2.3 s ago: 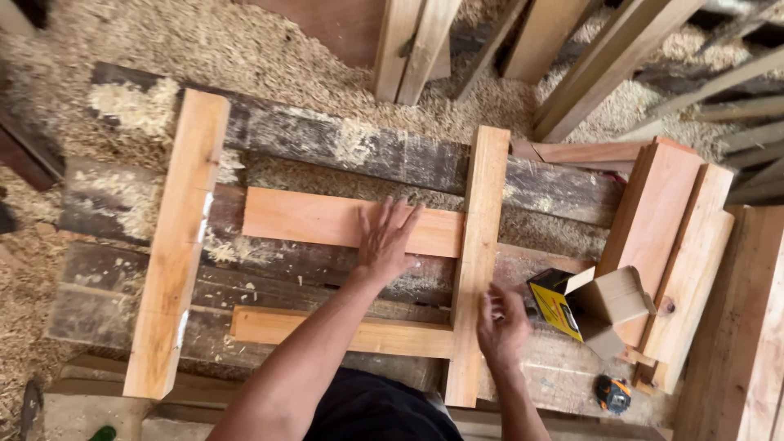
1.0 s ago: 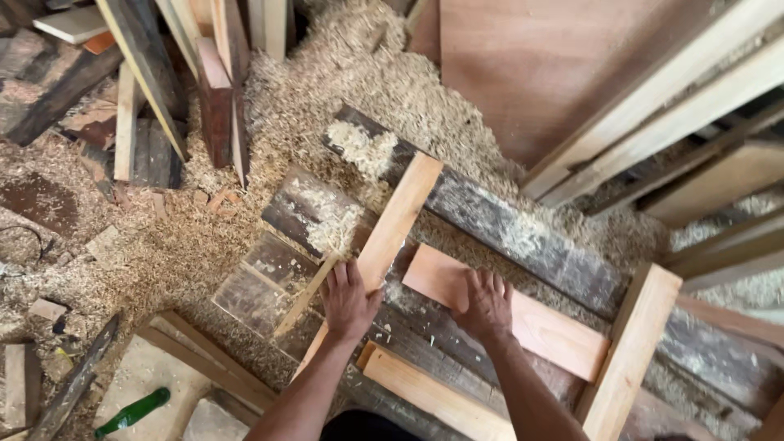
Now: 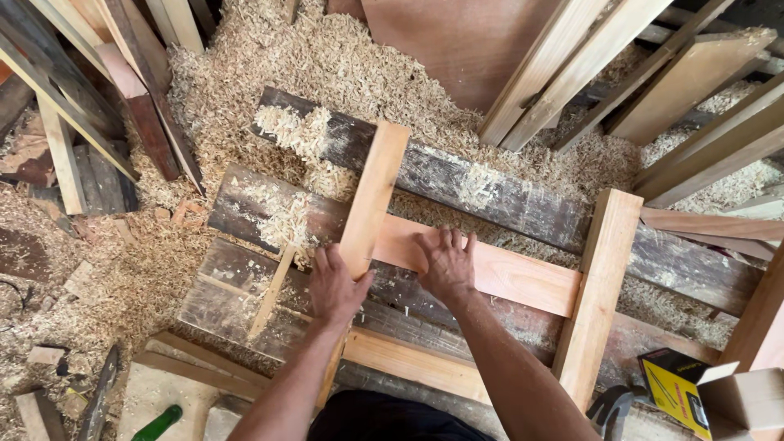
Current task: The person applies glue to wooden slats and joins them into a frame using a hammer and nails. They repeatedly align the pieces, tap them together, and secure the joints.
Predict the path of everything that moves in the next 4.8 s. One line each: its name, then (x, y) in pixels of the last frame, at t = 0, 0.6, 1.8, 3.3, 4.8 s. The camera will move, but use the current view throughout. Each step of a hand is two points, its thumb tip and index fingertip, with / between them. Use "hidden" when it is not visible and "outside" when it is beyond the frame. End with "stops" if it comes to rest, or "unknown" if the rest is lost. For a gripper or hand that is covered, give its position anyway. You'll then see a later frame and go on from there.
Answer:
thick wooden beam with knots: (356, 251) (361, 249) (366, 228) (329, 247) (341, 235)
pale thick wooden beam: (597, 306) (597, 306) (597, 306) (598, 353) (594, 339)
narrow yellowish wooden slat: (435, 372) (454, 369) (457, 360) (450, 371) (450, 371)
claw hammer: (609, 423) (609, 423) (609, 423) (571, 423) (604, 416)
left hand: (373, 273)/(333, 247) (358, 280)/(324, 254) (342, 341)/(317, 301) (533, 348)/(527, 298) (356, 237)/(312, 218)
right hand: (421, 279)/(415, 234) (392, 363)/(401, 314) (420, 345)/(415, 299) (536, 405)/(551, 404) (604, 390)/(583, 399)

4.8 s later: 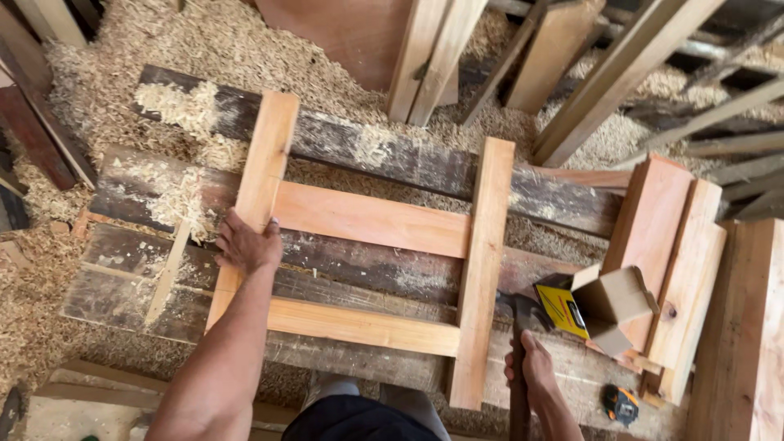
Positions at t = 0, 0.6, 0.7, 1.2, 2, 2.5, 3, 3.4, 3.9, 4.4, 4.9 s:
thick wooden beam with knots: (252, 214) (266, 220) (268, 222) (273, 211) (270, 223) (274, 222) (273, 224) (277, 223) (282, 226) (256, 230) (256, 230)
claw hammer: (521, 349) (492, 286) (459, 290) (381, 358) (309, 171) (261, 186) (263, 177) (276, 160) (283, 148) (430, 256) (498, 339)
left hand: (276, 221)/(227, 207) (278, 227)/(253, 213) (271, 235)/(254, 219) (278, 258)/(258, 246) (345, 277)/(262, 281) (346, 283)/(276, 288) (342, 285)/(277, 289) (343, 290)/(285, 293) (342, 294)/(280, 293) (347, 269)/(293, 235) (456, 268)/(425, 212)
right hand: (526, 332)/(511, 344) (489, 279)/(489, 291) (454, 296)/(460, 283) (355, 369)/(346, 344) (288, 180)/(277, 158) (264, 219)/(264, 221) (271, 207)/(266, 206) (269, 188)/(271, 190) (274, 185)/(269, 179) (425, 224)/(420, 219) (505, 317)/(498, 315)

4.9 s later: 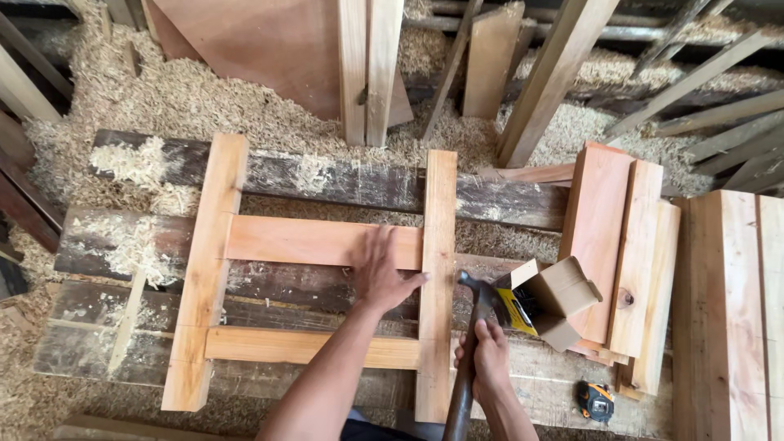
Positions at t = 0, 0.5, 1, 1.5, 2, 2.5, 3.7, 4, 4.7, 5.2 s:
thick wooden beam with knots: (206, 272) (206, 272) (206, 272) (214, 268) (230, 268) (220, 268) (223, 276) (229, 265) (203, 269) (203, 269)
claw hammer: (473, 345) (491, 354) (514, 349) (404, 329) (363, 312) (424, 331) (423, 333) (400, 305) (475, 358) (474, 384)
left hand: (427, 278)/(389, 228) (454, 277)/(415, 209) (459, 279)/(426, 215) (322, 230)/(250, 204) (301, 237)/(227, 231) (317, 235)/(261, 203) (359, 213)/(301, 174) (307, 235)/(226, 218) (411, 275)/(376, 229) (438, 296)/(405, 231)
right hand: (481, 322)/(476, 321) (493, 340)/(492, 341) (502, 329)/(515, 327) (388, 335)/(387, 307) (336, 317)/(323, 297) (395, 333)/(387, 304) (395, 340)/(387, 313) (372, 314)/(363, 289) (463, 350)/(468, 347) (487, 352)/(473, 355)

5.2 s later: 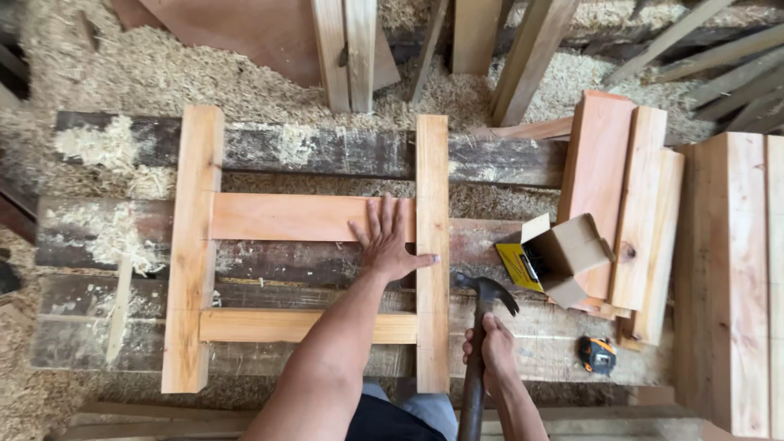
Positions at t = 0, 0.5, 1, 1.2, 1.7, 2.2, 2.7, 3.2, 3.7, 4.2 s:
narrow yellowish wooden slat: (300, 326) (309, 321) (316, 318) (318, 316) (310, 313) (310, 316) (308, 319) stops
claw hammer: (478, 345) (489, 350) (489, 349) (501, 351) (477, 374) (509, 375) (486, 371) (481, 310) (491, 311) (496, 332)
left hand: (437, 263)/(399, 199) (435, 306)/(396, 268) (445, 295)/(416, 263) (439, 287)/(422, 254) (439, 316)/(452, 281) (454, 320)/(419, 260) (452, 311)/(411, 262) (465, 303)/(398, 247) (444, 304)/(390, 251) (418, 273)/(387, 236)
right hand: (489, 314)/(475, 319) (492, 319)/(477, 321) (501, 322)/(489, 331) (501, 331)/(500, 329) (438, 377)/(433, 360) (524, 349)/(501, 365) (498, 344)/(476, 351) (496, 277)/(475, 288) (477, 300)/(485, 294) (485, 287)/(487, 281)

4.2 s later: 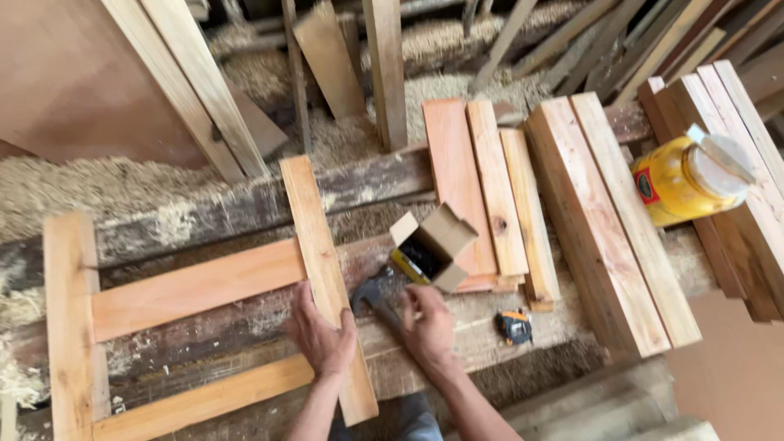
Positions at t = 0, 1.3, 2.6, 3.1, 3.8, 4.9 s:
claw hammer: (398, 328) (398, 328) (407, 321) (429, 310) (416, 315) (373, 292)
small metal nail: hidden hidden hidden (311, 255) (305, 234) (312, 237)
left hand: (345, 306)/(302, 280) (406, 263)/(400, 255) (351, 273)/(355, 268) (328, 255)/(326, 251) (328, 237)/(328, 230) (333, 239)/(336, 233)
right hand: (407, 296)/(408, 290) (430, 230)/(436, 227) (403, 304)/(411, 285) (431, 324)/(445, 328) (436, 315)/(424, 329) (381, 302)/(390, 303)

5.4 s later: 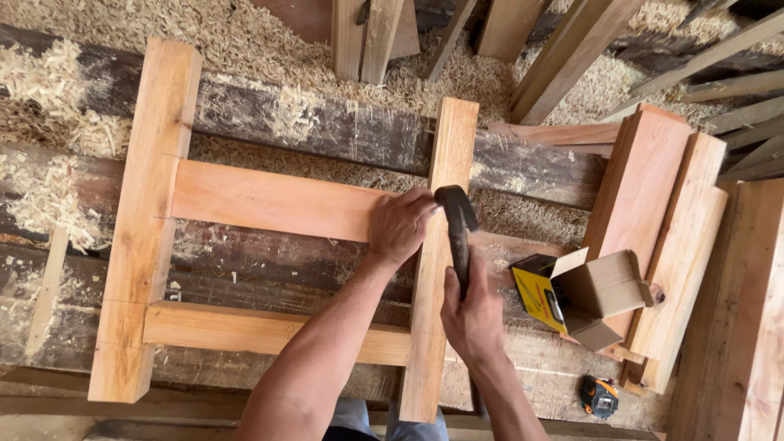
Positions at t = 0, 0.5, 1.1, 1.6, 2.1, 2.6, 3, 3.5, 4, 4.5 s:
claw hammer: (463, 267) (471, 275) (491, 338) (475, 362) (471, 366) (468, 361) (472, 346) (493, 323) (484, 329) (492, 301)
left hand: (434, 209)/(437, 204) (430, 211)/(434, 205) (453, 263)/(412, 180) (446, 260)/(409, 177) (464, 249)/(411, 168) (456, 252)/(409, 172) (464, 255)/(413, 177) (465, 247)/(419, 173) (435, 182)/(481, 189) (437, 186)/(477, 194)
right hand: (456, 272)/(464, 255) (460, 277)/(467, 261) (497, 334)/(485, 329) (482, 350)/(465, 346) (480, 345)/(460, 342) (478, 350)/(458, 345) (480, 332)/(461, 326) (493, 322)/(483, 324) (436, 320)/(438, 307) (437, 291)/(439, 281)

